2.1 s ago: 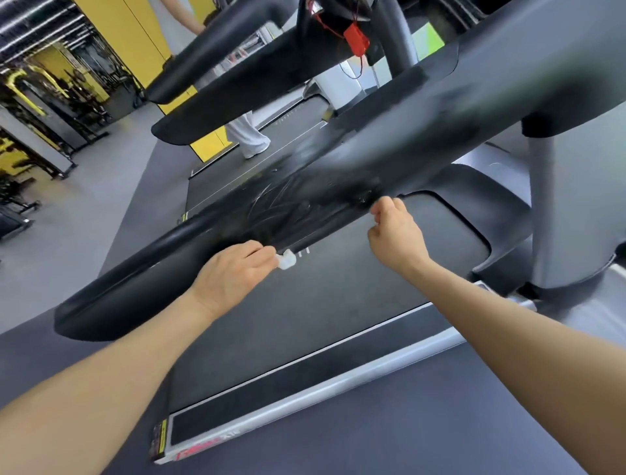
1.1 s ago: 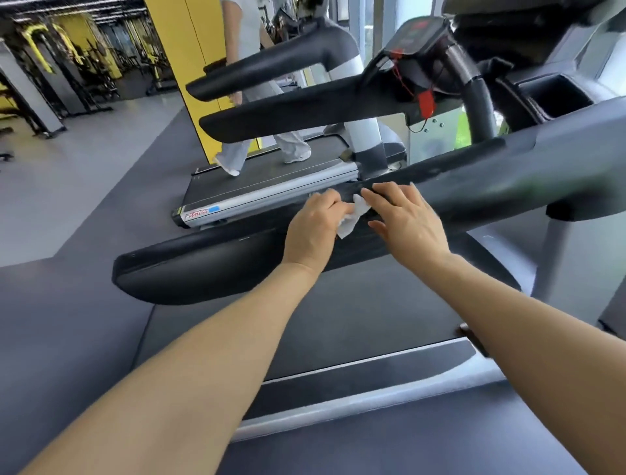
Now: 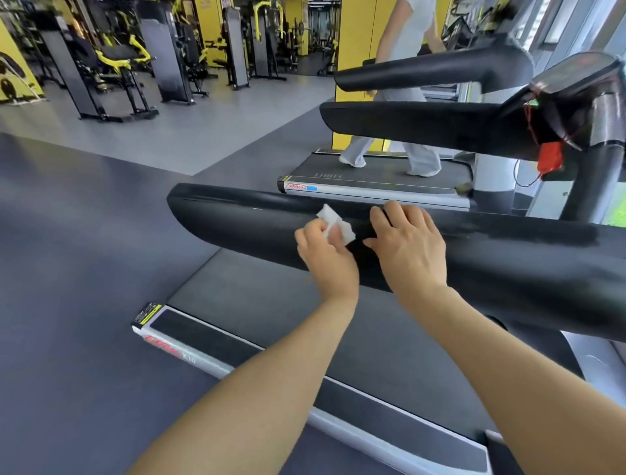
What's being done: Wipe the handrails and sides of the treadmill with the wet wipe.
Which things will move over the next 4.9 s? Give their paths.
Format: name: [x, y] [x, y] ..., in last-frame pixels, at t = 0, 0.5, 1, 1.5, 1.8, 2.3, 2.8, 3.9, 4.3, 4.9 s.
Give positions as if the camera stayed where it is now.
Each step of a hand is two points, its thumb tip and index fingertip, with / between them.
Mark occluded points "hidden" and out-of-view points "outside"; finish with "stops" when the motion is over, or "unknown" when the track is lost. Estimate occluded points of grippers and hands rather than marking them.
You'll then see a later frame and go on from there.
white wet wipe: [335, 224] [320, 249] [349, 245] [304, 260] [291, 258] [288, 252] [268, 224] [217, 205] [201, 216] [220, 214]
left hand: [330, 227]/[328, 228] [318, 251]/[317, 250] [346, 244]/[346, 247] [297, 260]/[302, 262] [285, 256]/[292, 260] [287, 246]/[294, 254] [271, 215]/[269, 229] [220, 199]/[213, 210] [199, 211]/[196, 221] [213, 208]/[214, 219]
right hand: [376, 239]/[385, 220] [374, 238]/[385, 219] [380, 243]/[382, 217] [374, 238]/[383, 216] [375, 237]/[383, 214] [375, 238]/[383, 216] [375, 238]/[382, 210] [274, 231]/[266, 199] [264, 221]/[262, 193] [262, 218]/[261, 191]

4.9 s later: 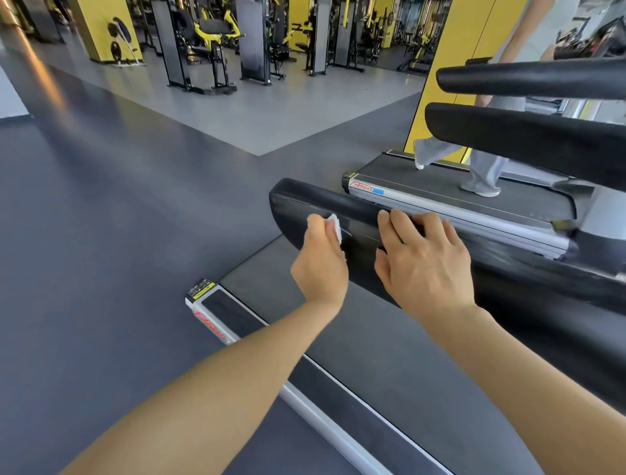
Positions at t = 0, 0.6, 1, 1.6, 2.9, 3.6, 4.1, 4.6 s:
white wet wipe: [335, 227] [391, 249] [376, 254] [348, 257] [339, 269] [488, 365] outside outside
left hand: [329, 220]/[324, 232] [390, 245]/[386, 262] [375, 254]/[373, 263] [346, 251]/[344, 260] [341, 276]/[344, 280] [488, 359]/[476, 346] outside outside
right hand: [388, 245]/[395, 211] [432, 261]/[432, 227] [434, 264]/[432, 225] [435, 263]/[431, 226] [488, 287]/[462, 244] [561, 392]/[536, 344] outside outside

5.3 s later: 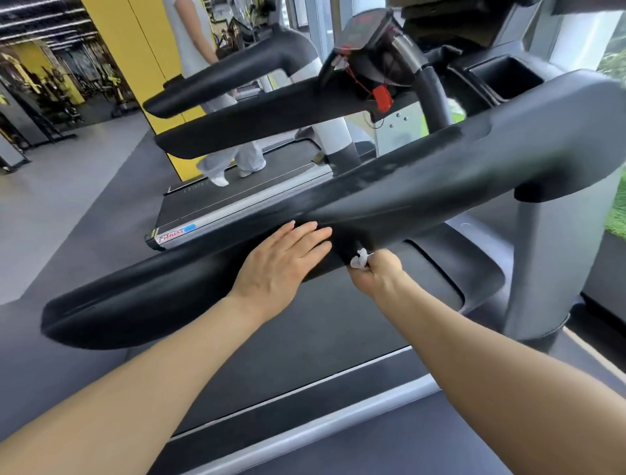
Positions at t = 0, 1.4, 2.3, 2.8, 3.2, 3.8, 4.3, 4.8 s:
white wet wipe: [361, 259] [231, 314] [230, 318] [116, 349] [134, 367] [356, 242] [251, 277] [98, 327]
left hand: [290, 255]/[319, 241] [170, 283]/[182, 240] [124, 303]/[148, 265] [124, 298]/[144, 262] [115, 282]/[144, 266] [228, 236]/[253, 225] [140, 267]/[160, 255] [55, 319]/[78, 302]
right hand: [362, 263]/[366, 252] [235, 312]/[238, 295] [232, 314]/[230, 299] [125, 350]/[108, 328] [132, 370]/[122, 355] [361, 256]/[355, 234] [254, 271]/[251, 264] [113, 328]/[91, 315]

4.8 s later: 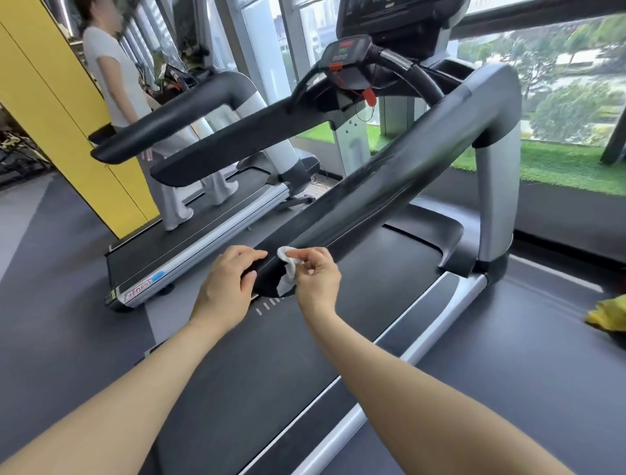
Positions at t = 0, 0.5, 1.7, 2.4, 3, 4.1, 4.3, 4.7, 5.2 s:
white wet wipe: [288, 268] [391, 222] [368, 216] [266, 289] [292, 242] [248, 293] [274, 284] [170, 266] [200, 215]
left hand: [248, 273]/[264, 254] [323, 216]/[336, 200] [278, 242]/[289, 223] [237, 284]/[252, 257] [238, 273]/[247, 251] [241, 271]/[243, 255] [225, 281]/[232, 269] [166, 271]/[170, 278] [199, 204]/[200, 209]
right hand: [296, 268]/[284, 257] [391, 234]/[392, 218] [377, 212]/[371, 205] [276, 276]/[267, 274] [295, 226]/[292, 233] [256, 284]/[244, 274] [283, 270]/[281, 273] [172, 256]/[175, 248] [201, 205]/[202, 199]

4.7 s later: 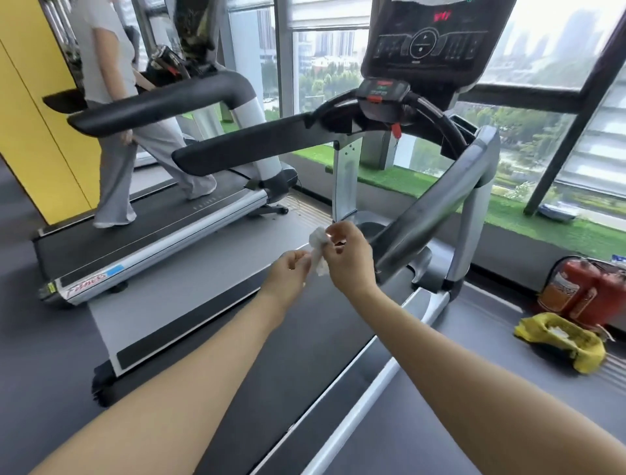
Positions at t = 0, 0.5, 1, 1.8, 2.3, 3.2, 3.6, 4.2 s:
white wet wipe: [320, 248] [324, 207] [348, 189] [385, 182] [403, 182] [459, 167] [452, 175] [460, 164]
left hand: [311, 253]/[316, 259] [325, 197]/[325, 202] [350, 182]/[346, 186] [384, 180]/[379, 180] [403, 175]/[399, 177] [458, 169]/[457, 168] [459, 170]/[456, 169] [466, 158]/[463, 156]
right hand: [326, 239]/[326, 233] [328, 199]/[327, 193] [394, 178]/[393, 177] [427, 190]/[441, 177] [424, 189]/[439, 176] [450, 171]/[467, 164] [450, 166]/[466, 164] [446, 163]/[466, 165]

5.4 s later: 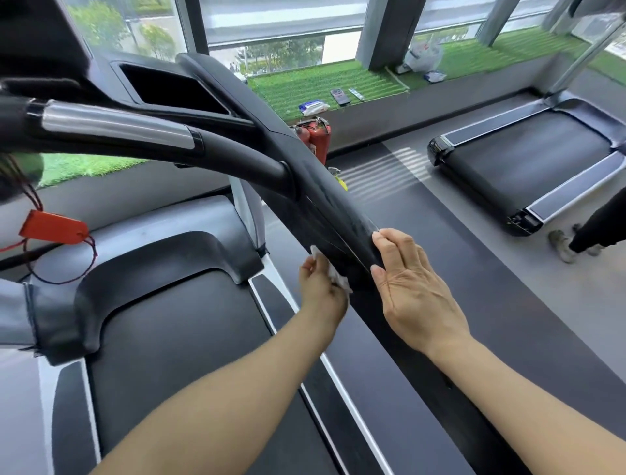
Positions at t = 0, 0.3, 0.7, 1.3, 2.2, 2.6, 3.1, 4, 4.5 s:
white wet wipe: [332, 271] [298, 230] [355, 282] [387, 305] [406, 338] [348, 278] [318, 250] [315, 250] [363, 301]
left hand: [320, 248]/[324, 256] [294, 220]/[298, 224] [344, 260]/[343, 261] [377, 280]/[378, 287] [400, 314]/[398, 314] [357, 277]/[356, 281] [318, 250]/[314, 244] [320, 255]/[314, 242] [364, 303]/[359, 290]
right hand: [372, 264]/[371, 232] [372, 266]/[372, 230] [375, 260]/[372, 228] [438, 341]/[421, 299] [437, 336]/[421, 293] [438, 337]/[420, 295] [383, 245]/[368, 219] [376, 245]/[366, 218] [377, 247]/[369, 221]

